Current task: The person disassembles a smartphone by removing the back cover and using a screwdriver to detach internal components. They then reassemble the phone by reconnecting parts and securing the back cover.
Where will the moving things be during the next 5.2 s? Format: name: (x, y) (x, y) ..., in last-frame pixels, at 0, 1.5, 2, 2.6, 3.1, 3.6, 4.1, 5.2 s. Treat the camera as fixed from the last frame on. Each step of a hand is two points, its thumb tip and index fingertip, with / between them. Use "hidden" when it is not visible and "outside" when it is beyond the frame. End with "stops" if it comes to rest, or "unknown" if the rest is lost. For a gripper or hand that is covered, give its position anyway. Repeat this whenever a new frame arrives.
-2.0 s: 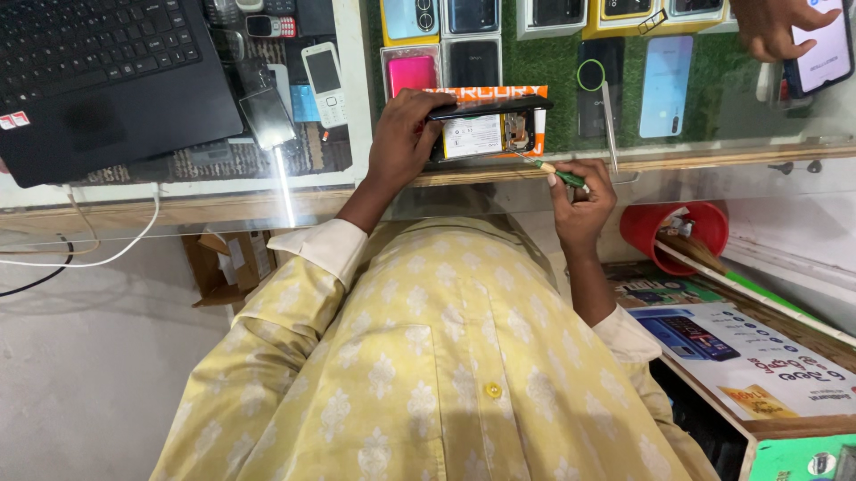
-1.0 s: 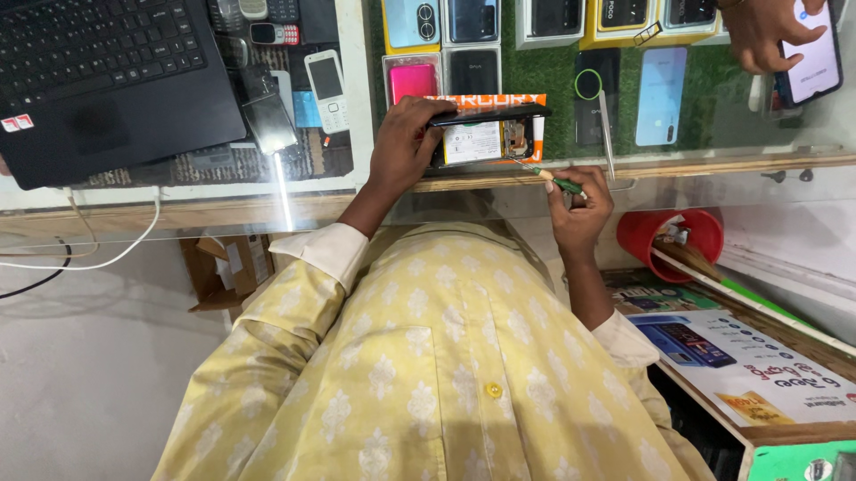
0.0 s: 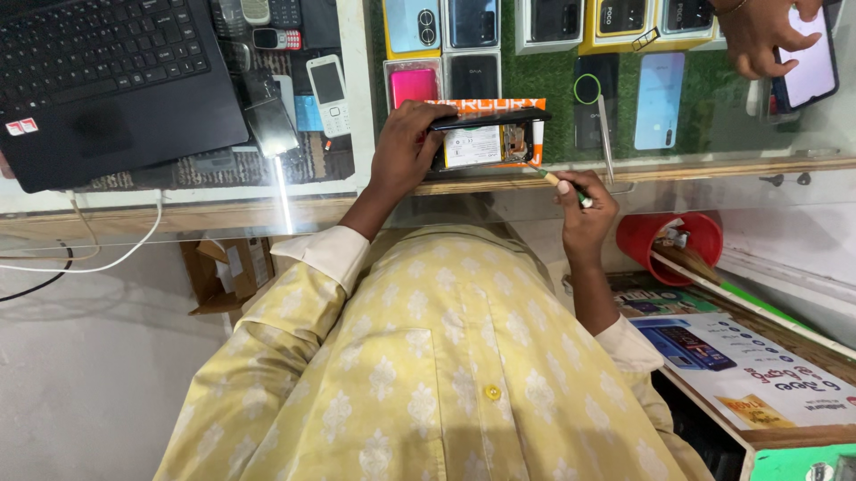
green-handled screwdriver: (559, 183) (535, 164) (529, 164) (526, 163) (524, 163) (517, 164) (509, 166) (523, 162)
right hand: (561, 181)/(559, 175) (535, 171)/(542, 166) (528, 173)/(534, 163) (525, 172)/(532, 165) (523, 167)/(546, 163) (517, 162)/(542, 156) (512, 166)/(535, 165) (520, 168)/(537, 160)

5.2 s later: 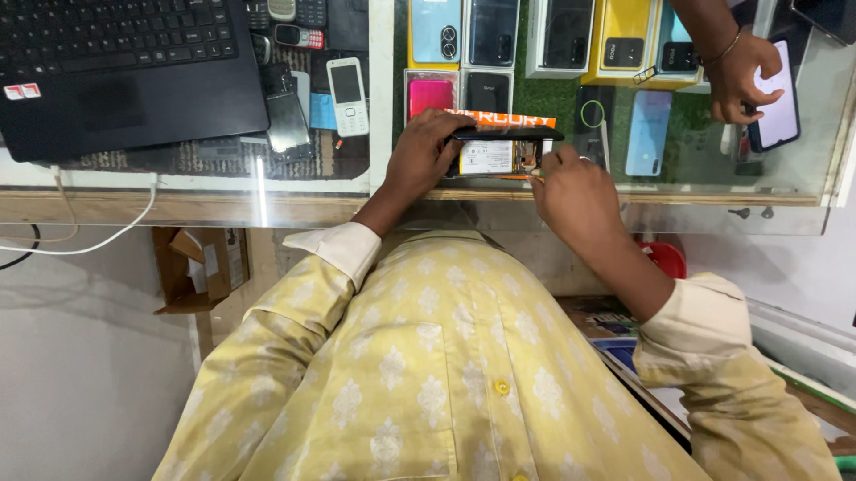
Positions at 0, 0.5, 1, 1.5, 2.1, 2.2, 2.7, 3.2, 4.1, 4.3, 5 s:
green-handled screwdriver: (535, 174) (524, 179) (534, 176) (658, 120) (570, 53) (573, 50) (575, 54) (587, 111) (609, 143) (610, 148) (597, 151)
black phone back cover: (503, 134) (503, 134) (504, 133) (505, 134) (505, 134) (503, 135) (500, 140) (498, 151) (507, 138) (507, 147) (503, 162)
left hand: (461, 142)/(470, 121) (462, 142)/(471, 121) (461, 141)/(471, 121) (459, 142)/(468, 121) (460, 144)/(469, 121) (462, 146)/(469, 122) (470, 154)/(472, 118) (466, 176)/(479, 115) (477, 169)/(499, 108) (475, 169)/(492, 120) (491, 143)/(492, 117)
right hand: (533, 179)/(548, 173) (527, 179)/(541, 169) (529, 180)/(545, 173) (657, 119)/(658, 113) (562, 37)/(567, 27) (563, 34)/(568, 25) (570, 41)/(573, 32) (586, 106)/(588, 95) (610, 147)/(612, 135) (614, 151)/(614, 140) (596, 151)/(598, 139)

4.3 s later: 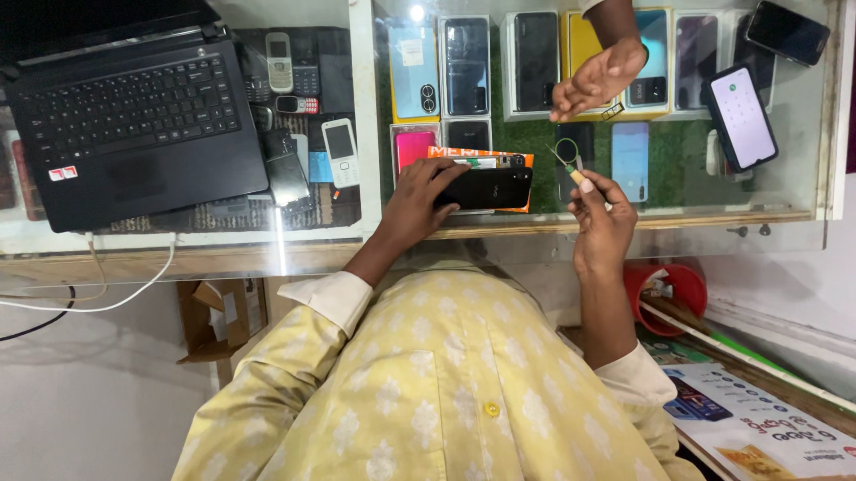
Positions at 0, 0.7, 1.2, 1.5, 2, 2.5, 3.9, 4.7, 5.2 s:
green-handled screwdriver: (582, 182) (567, 185) (553, 196) (550, 196) (552, 196) (559, 205) (536, 149) (527, 143) (526, 145)
black phone back cover: (483, 188) (480, 203) (486, 209) stops
left hand: (457, 210)/(466, 165) (468, 186)/(467, 163) (482, 156)/(499, 162) (485, 163)/(498, 164) (488, 164)/(499, 171) (497, 177)/(506, 185) (498, 194)/(513, 143) (500, 198)/(510, 149) (501, 199)/(510, 151)
right hand: (585, 184)/(585, 174) (566, 186)/(568, 174) (547, 197)/(551, 184) (545, 197)/(549, 184) (547, 200)/(554, 184) (559, 205)/(566, 189) (519, 152)/(536, 127) (510, 146)/(526, 122) (511, 146)/(527, 123)

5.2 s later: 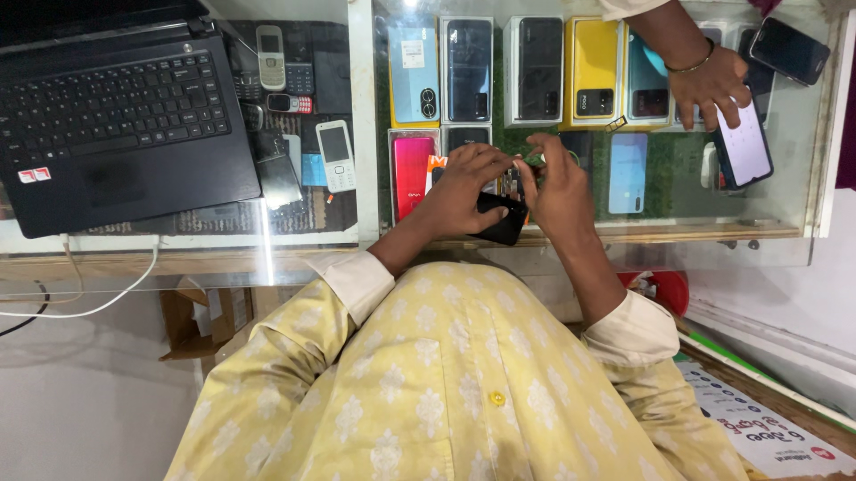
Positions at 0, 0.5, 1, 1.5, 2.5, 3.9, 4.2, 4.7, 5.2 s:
left hand: (502, 213)/(513, 165) (501, 212)/(512, 163) (500, 210)/(510, 161) (499, 203)/(509, 161) (499, 182)/(500, 166) (496, 180)/(500, 161) (488, 139)/(494, 127) (501, 76)/(500, 71) (502, 89)/(495, 96)
right hand: (515, 161)/(533, 138) (514, 160)/(532, 138) (511, 159)/(527, 142) (510, 161)/(532, 149) (515, 168)/(525, 160) (509, 171)/(524, 161) (512, 181)/(521, 154) (515, 182)/(521, 157) (523, 186)/(523, 158)

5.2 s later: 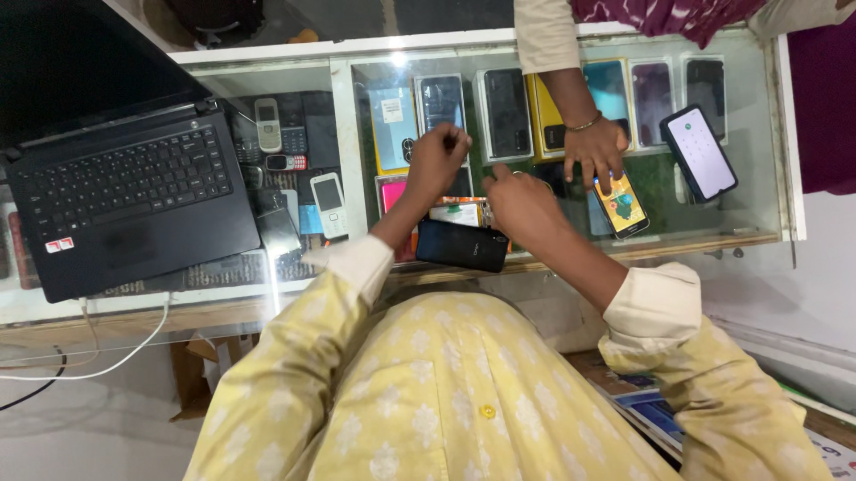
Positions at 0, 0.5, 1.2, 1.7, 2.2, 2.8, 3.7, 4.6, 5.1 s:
green-handled screwdriver: hidden (500, 209) (514, 230) (525, 231) (530, 225) (537, 227) (505, 211) stops
left hand: (470, 135)/(466, 141) (449, 190)/(457, 194) (447, 204)/(454, 207) (457, 213)/(465, 218) (468, 219)/(476, 224) (457, 228)/(451, 211) (484, 261)/(487, 211) stops
right hand: (500, 218)/(497, 193) (493, 208)/(498, 198) (498, 228)/(505, 220) (514, 229)/(519, 219) (524, 223)/(537, 205) (529, 223)/(540, 207) (493, 216)/(500, 198) stops

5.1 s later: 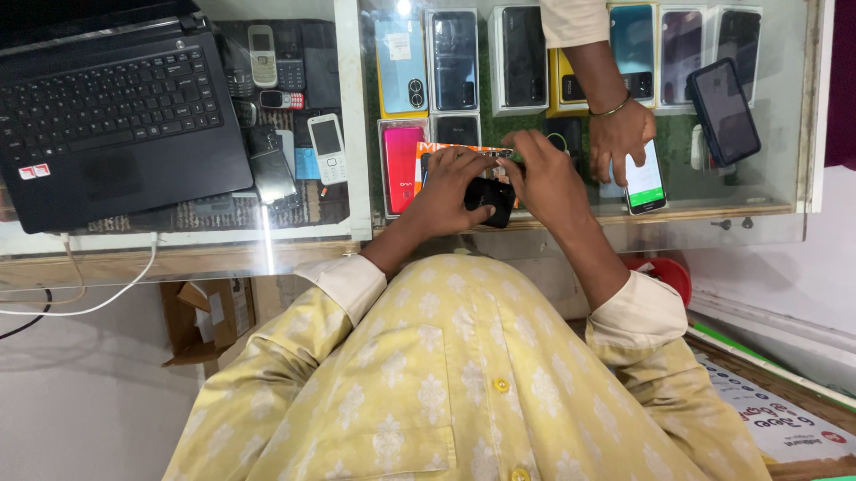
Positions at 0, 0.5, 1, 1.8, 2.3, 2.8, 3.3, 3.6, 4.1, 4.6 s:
green-handled screwdriver: (512, 155) hidden hidden hidden hidden hidden hidden (552, 156) (546, 160) (531, 152)
left hand: (489, 213)/(493, 159) (454, 162)/(451, 133) (453, 180)/(451, 151) (452, 180)/(455, 163) stops
right hand: (499, 160)/(508, 142) (498, 159)/(510, 154) (500, 166)/(516, 159) (499, 166)/(517, 157) (502, 166)/(514, 155) (501, 163)/(509, 156) (503, 169)/(512, 161) (553, 157)/(554, 140) (552, 167)/(555, 149) (539, 164)/(548, 146)

